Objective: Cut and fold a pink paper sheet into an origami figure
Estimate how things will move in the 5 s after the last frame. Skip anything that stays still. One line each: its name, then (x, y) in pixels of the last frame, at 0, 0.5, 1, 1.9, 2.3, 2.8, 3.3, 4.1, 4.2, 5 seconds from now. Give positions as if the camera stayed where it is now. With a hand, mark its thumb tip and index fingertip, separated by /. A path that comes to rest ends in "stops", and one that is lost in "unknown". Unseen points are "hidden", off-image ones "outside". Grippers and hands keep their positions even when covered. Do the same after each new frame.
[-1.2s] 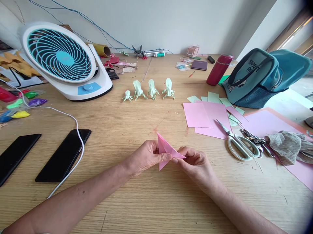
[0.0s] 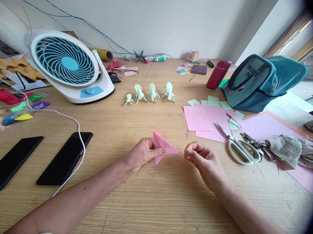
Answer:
folded pink origami paper: (163, 147) (165, 149) (167, 156) (168, 156) (170, 151) (169, 153) (167, 155) (167, 163) (168, 164) (170, 165)
left hand: (172, 151)/(167, 153) (173, 154)/(166, 158) (172, 150)/(166, 155) (163, 139)/(158, 147) (162, 138)/(164, 144) (164, 139)/(165, 143) (160, 143)/(163, 141) (167, 156)/(170, 163) (167, 157)/(167, 164) (163, 170)/(177, 180)
right hand: (185, 149)/(186, 155) (175, 159)/(181, 163) (171, 163)/(179, 168) (176, 155)/(180, 169) (178, 150)/(181, 165) (177, 153)/(181, 167) (172, 159)/(185, 169) (175, 163)/(182, 168) (179, 159)/(181, 158) (174, 161)/(171, 165)

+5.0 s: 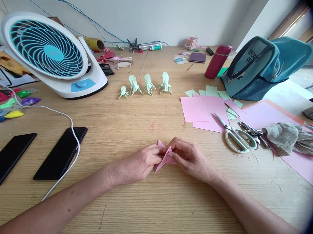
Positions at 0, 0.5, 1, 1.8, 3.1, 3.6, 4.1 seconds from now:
folded pink origami paper: (165, 157) (167, 156) (169, 162) (170, 163) (174, 167) (174, 164) (176, 165)
left hand: (159, 161)/(172, 171) (159, 167)/(179, 162) (156, 168)/(173, 160) (150, 169)/(170, 158) (171, 178)/(174, 162) (174, 190)/(175, 167) (174, 194)/(174, 166)
right hand: (169, 153)/(167, 157) (174, 157)/(171, 161) (189, 172)/(180, 173) (191, 178)/(186, 183) (187, 174)/(179, 167) (187, 180)/(178, 172) (186, 177)/(183, 158)

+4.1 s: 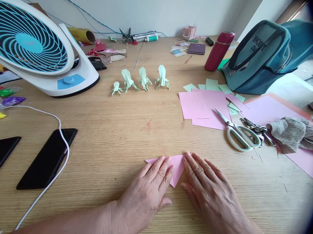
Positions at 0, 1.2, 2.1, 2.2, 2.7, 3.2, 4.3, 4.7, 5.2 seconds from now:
folded pink origami paper: (175, 167) (173, 169) (172, 168) (171, 169) (165, 167) (166, 167) (158, 162) (160, 161) (161, 162)
left hand: (173, 198)/(172, 168) (166, 225)/(179, 184) (167, 230)/(180, 185) (166, 231)/(179, 186) (164, 225)/(176, 181) (164, 227)/(175, 181) (166, 204)/(168, 174) (166, 202)/(169, 171) (166, 198)/(167, 172)
right hand: (185, 180)/(183, 160) (184, 182)/(177, 163) (184, 173)/(183, 151) (182, 178)/(177, 156) (172, 187)/(169, 158) (172, 183)/(169, 155) (168, 179)/(163, 155) (171, 172)/(169, 148) (174, 177)/(168, 154)

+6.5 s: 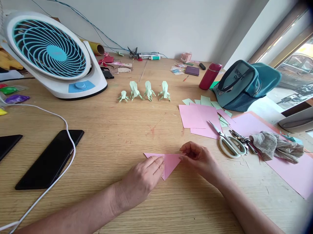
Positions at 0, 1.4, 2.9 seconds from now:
left hand: (159, 173)/(166, 165) (160, 171)/(172, 160) (160, 170)/(172, 158)
right hand: (179, 155)/(181, 155) (182, 160)/(175, 158) (182, 170)/(176, 169)

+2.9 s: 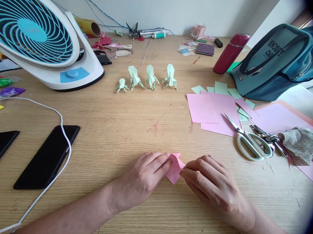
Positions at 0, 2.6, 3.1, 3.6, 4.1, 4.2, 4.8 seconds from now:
left hand: (163, 173)/(177, 161) (163, 172)/(172, 167) (162, 175)/(170, 167) (167, 176)/(171, 166) (166, 172)/(174, 163) stops

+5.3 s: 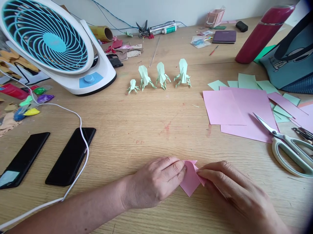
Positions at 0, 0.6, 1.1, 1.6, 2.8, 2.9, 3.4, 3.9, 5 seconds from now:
left hand: (178, 179)/(188, 170) (180, 180)/(188, 165) (180, 178)/(188, 166) (179, 174)/(189, 168) (180, 182)/(184, 177) (181, 183)/(185, 178) (181, 190)/(189, 188) stops
right hand: (209, 182)/(198, 177) (210, 188)/(192, 182) (210, 190)/(190, 183) (207, 189)/(189, 179) (209, 190)/(186, 181) (208, 190)/(185, 181) (209, 192)/(187, 181) (207, 191)/(185, 182) (206, 187)/(187, 178)

